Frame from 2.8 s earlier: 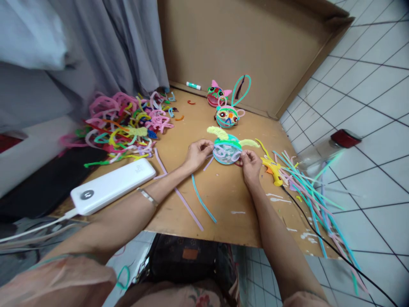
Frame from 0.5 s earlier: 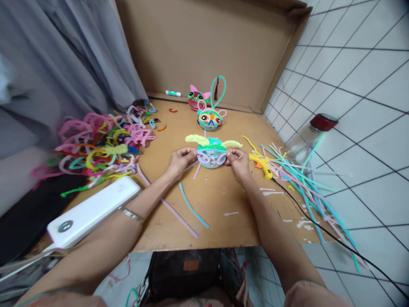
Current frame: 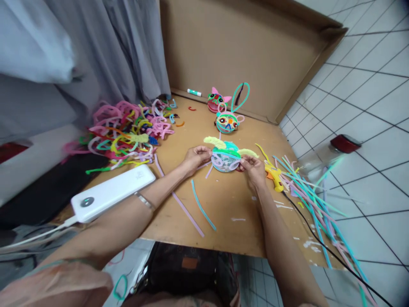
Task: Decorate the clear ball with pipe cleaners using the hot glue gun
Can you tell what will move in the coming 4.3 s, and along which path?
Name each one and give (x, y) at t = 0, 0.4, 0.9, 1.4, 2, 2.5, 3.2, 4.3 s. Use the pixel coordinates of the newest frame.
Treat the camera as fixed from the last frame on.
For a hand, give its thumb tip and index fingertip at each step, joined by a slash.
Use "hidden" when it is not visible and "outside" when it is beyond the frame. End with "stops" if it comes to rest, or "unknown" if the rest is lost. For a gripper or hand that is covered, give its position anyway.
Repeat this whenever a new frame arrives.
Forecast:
light blue pipe cleaner: (226, 154) (226, 158) (225, 151) (226, 149) (225, 150) (241, 160) (219, 158) (216, 160)
left hand: (217, 155)/(209, 153) (217, 156)/(211, 154) (216, 153)/(211, 152) (216, 152)/(211, 151) (214, 150)/(210, 152) (207, 148)/(206, 155) (223, 163)/(222, 159) (213, 150)/(208, 157)
right hand: (239, 160)/(242, 160) (240, 162)/(243, 161) (239, 156)/(241, 158) (240, 156)/(241, 158) (245, 157)/(243, 160) (254, 162)/(247, 164) (238, 169)/(230, 165) (240, 169)/(235, 170)

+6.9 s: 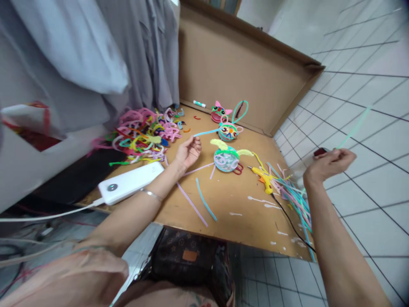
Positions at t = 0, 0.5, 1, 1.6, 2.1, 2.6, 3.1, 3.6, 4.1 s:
light blue pipe cleaner: (207, 132) (179, 127) (148, 122) stops
mint green pipe cleaner: (353, 130) (219, 149) (226, 150) (228, 152) (226, 152) (229, 153) stops
left hand: (192, 138)/(194, 138) (173, 127)/(180, 130) (215, 151)/(215, 151) (212, 153)/(211, 155) stops
right hand: (338, 154)/(333, 151) (236, 162)/(231, 161) (238, 157)/(234, 158) (245, 162)/(240, 162) (244, 163)/(238, 161) (245, 161)/(240, 163) (245, 163)/(241, 163) (246, 164)/(242, 164) (246, 166)/(241, 167)

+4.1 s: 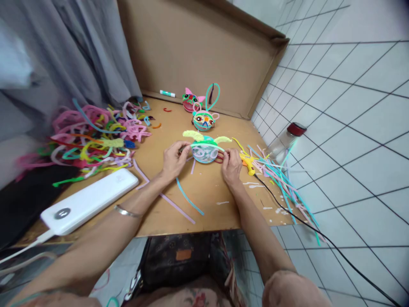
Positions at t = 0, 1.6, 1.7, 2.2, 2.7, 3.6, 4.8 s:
pale pink pipe cleaner: hidden hidden hidden (262, 154) (304, 91) (202, 139) (205, 141)

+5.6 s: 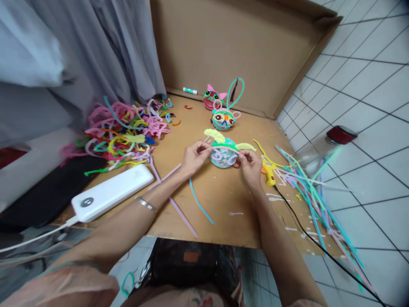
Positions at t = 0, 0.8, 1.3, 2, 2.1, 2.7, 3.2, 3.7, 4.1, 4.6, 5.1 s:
right hand: (240, 153)/(239, 156) (237, 154)/(238, 157) (237, 154)/(239, 156) (236, 156)/(237, 159) stops

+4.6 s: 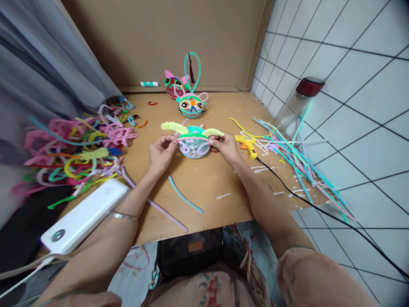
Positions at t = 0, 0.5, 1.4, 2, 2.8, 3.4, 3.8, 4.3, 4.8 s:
clear ball decorated with green trim and yellow ears: (194, 142) (196, 143) (196, 142) (196, 141) (195, 142) (193, 139) (189, 134) (186, 134) (180, 136)
pale pink pipe cleaner: (194, 138) (195, 137) (193, 137) (194, 137) (194, 137) (182, 123) (180, 119) (180, 115) (187, 120)
small red-handled scissors: (213, 149) (213, 149) (213, 149) (213, 149) (213, 149) (213, 149) (207, 144) (208, 144) (214, 140)
left hand: (178, 141)/(177, 143) (181, 140)/(179, 142) (179, 138)/(180, 140) (179, 141)/(181, 140) (179, 143)/(180, 143) (176, 142)/(177, 142) (172, 142)/(173, 142) (167, 135)/(167, 138) (171, 139)/(172, 142)
right hand: (206, 141)/(210, 140) (207, 142)/(213, 139) (209, 141)/(215, 138) (209, 141)/(215, 138) (206, 141)/(213, 139) (209, 134)/(211, 132) (213, 148)/(208, 145) (210, 147)/(209, 146) (216, 145)/(217, 142)

